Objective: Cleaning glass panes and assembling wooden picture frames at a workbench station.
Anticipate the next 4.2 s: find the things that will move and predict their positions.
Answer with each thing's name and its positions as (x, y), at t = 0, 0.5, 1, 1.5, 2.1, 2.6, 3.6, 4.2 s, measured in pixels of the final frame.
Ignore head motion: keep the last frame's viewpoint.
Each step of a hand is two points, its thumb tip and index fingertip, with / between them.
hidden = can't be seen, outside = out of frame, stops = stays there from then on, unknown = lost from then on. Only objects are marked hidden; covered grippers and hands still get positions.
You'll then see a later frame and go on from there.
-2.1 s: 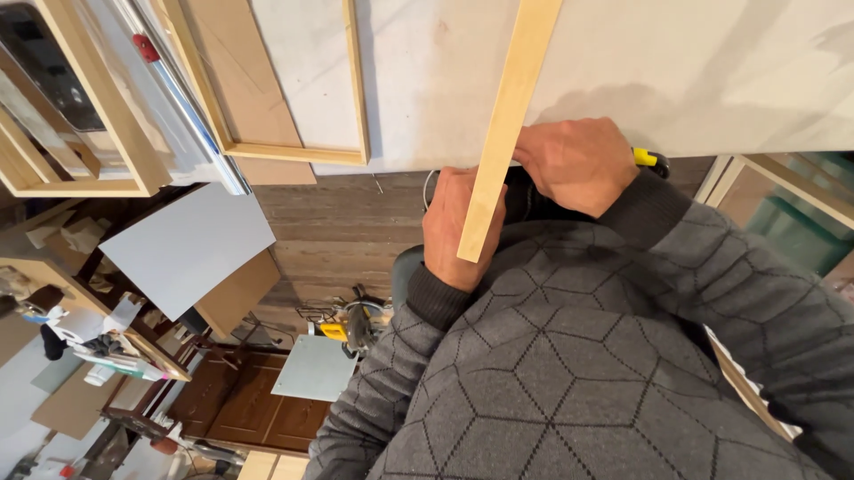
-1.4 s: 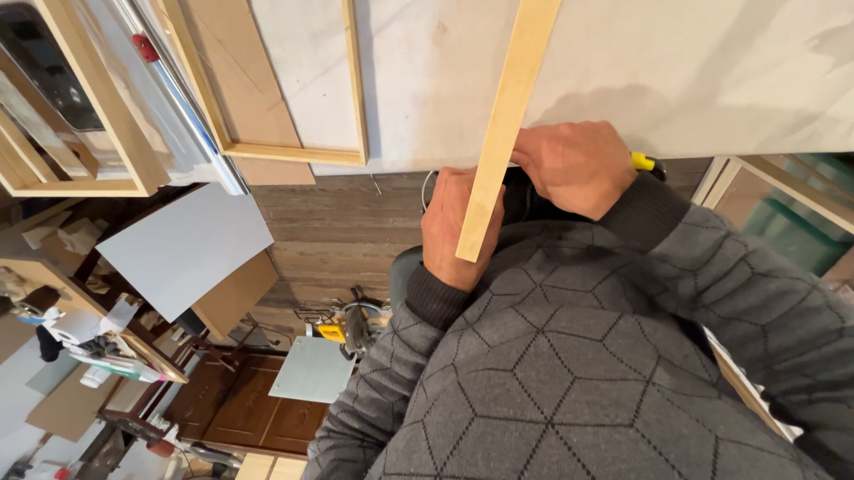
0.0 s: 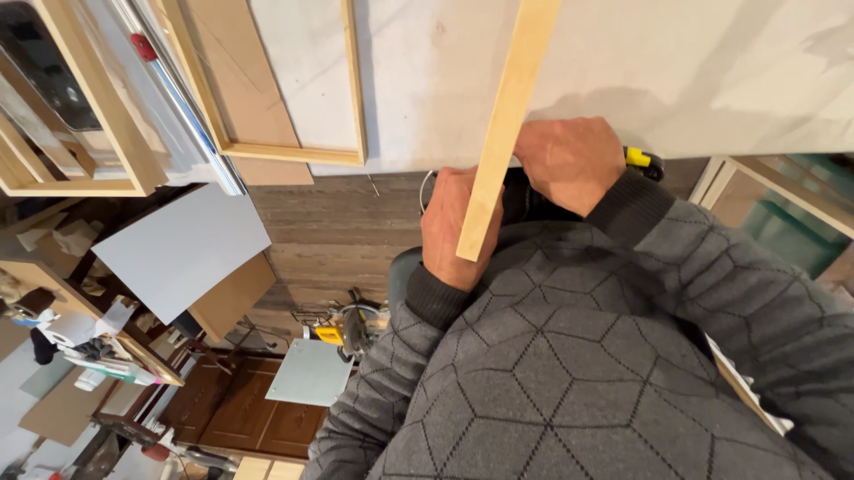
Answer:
yellow and black utility knife: (636, 157) (638, 159) (638, 160) (637, 162) (639, 162) (642, 165) (652, 150) (638, 158)
right hand: (523, 153)/(517, 152) (507, 159)/(517, 159) (515, 149)/(518, 146) (511, 150)/(507, 141) (510, 145)/(509, 137) (514, 147)/(508, 138) (527, 127)/(534, 133) (509, 147)/(518, 143)

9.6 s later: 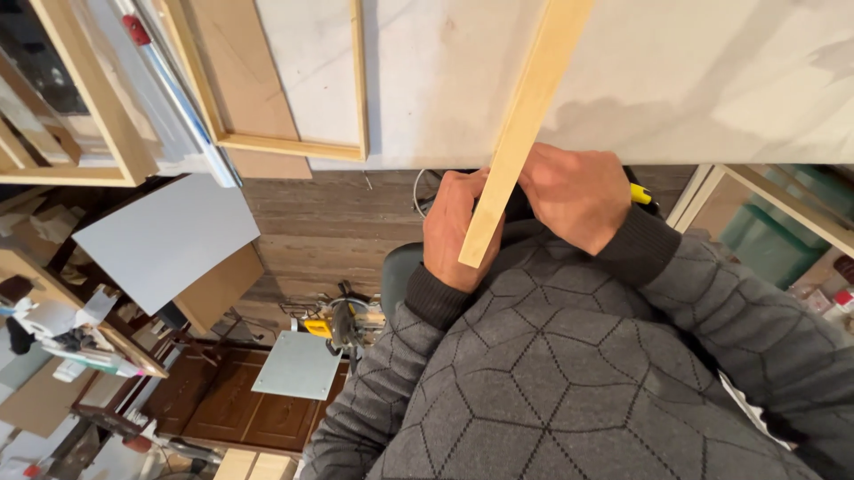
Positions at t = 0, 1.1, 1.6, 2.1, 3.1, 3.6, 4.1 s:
wooden picture frame with glass pane: (527, 117) (679, 41) hidden hidden outside (669, 92) (629, 87)
yellow and black utility knife: (639, 193) outside stops
left hand: (496, 197)/(490, 181) (518, 209)/(498, 186) unknown
right hand: (516, 168)/(519, 163) outside unknown

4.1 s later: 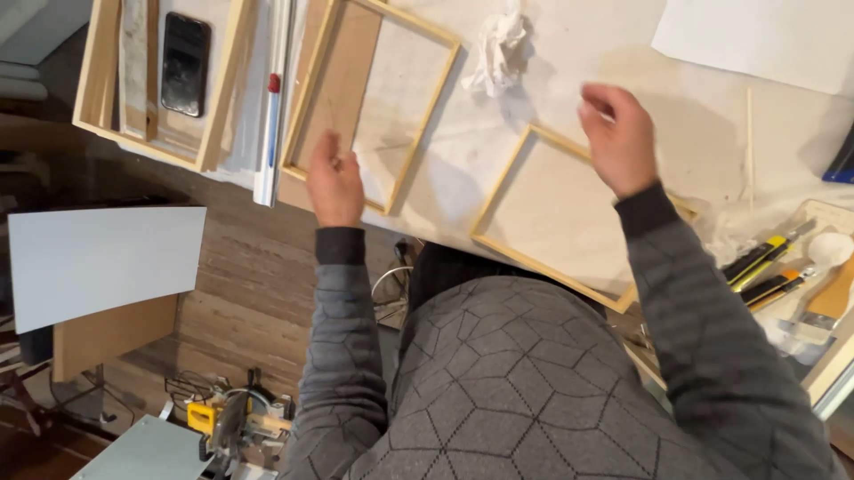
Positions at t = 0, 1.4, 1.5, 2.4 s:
crumpled white paper towel: (498, 55) (686, 237) (685, 258) (665, 258)
left hand: (353, 155)/(333, 132) (466, 188)/(464, 152) (477, 206)/(475, 170) (489, 216)/(481, 181)
right hand: (587, 107)/(590, 91) (683, 249)/(682, 250) (682, 271)/(682, 276) (656, 270)/(657, 269)

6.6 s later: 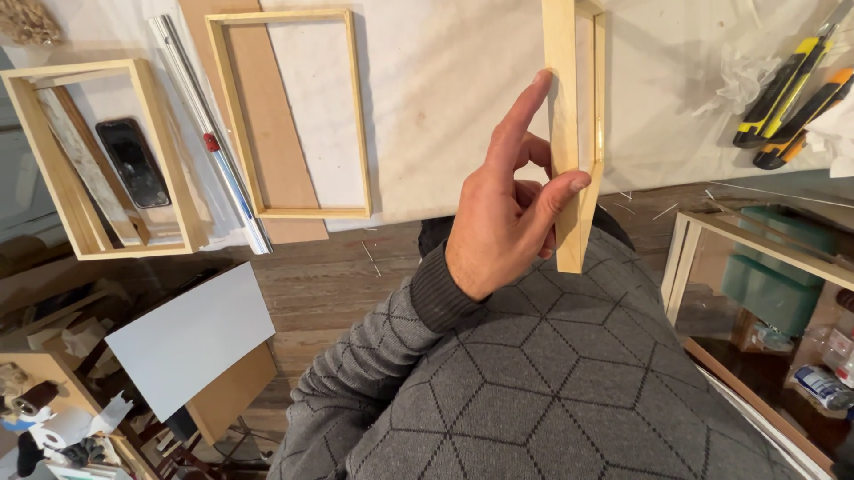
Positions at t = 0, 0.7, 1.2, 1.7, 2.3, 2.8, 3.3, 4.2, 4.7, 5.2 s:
wooden picture frame with glass pane: (576, 120) (578, 127) (597, 123) (524, 123) (533, 107) (532, 107) (531, 103) (525, 98) (525, 103) (528, 96)
crumpled white paper towel: hidden hidden (745, 141) (755, 109) (641, 137) (549, 155) (460, 119) (456, 124) (453, 126) (458, 119)
left hand: (580, 181)/(537, 77) (580, 180)/(538, 73) (599, 178)/(549, 75) (470, 171)/(452, 119) (428, 144)/(424, 129) (437, 133)/(434, 141) (439, 130)/(434, 141) (436, 135)/(438, 138) stops

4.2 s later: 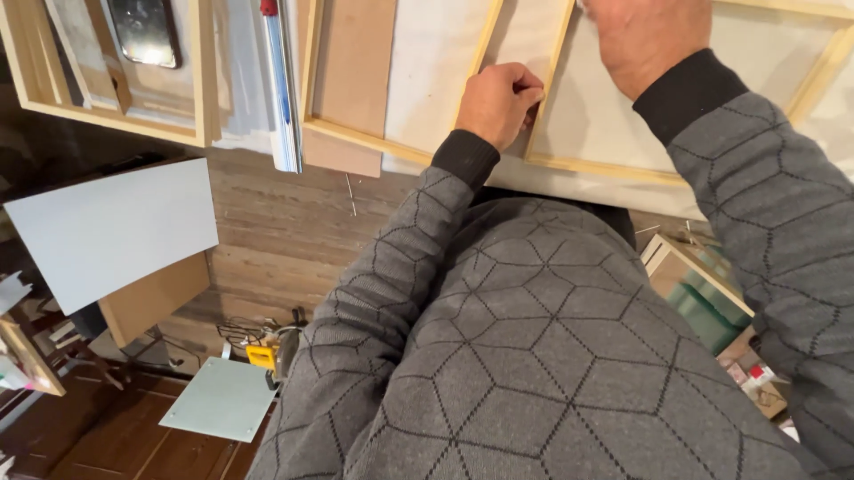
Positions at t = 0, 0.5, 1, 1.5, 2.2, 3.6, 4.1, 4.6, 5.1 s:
wooden picture frame with glass pane: (687, 83) (680, 88) (690, 82) (685, 94) (685, 94) (644, 104) (650, 101) (654, 103) (662, 98)
crumpled white paper towel: (584, 86) (576, 88) (576, 81) (686, 113) (700, 148) (540, 110) (532, 112) (531, 105) (562, 47)
left hand: (537, 90)/(536, 94) (537, 97)/(532, 102) (537, 95)/(531, 101) (511, 131)/(508, 127) (508, 138)/(506, 137) (510, 139)/(501, 151) stops

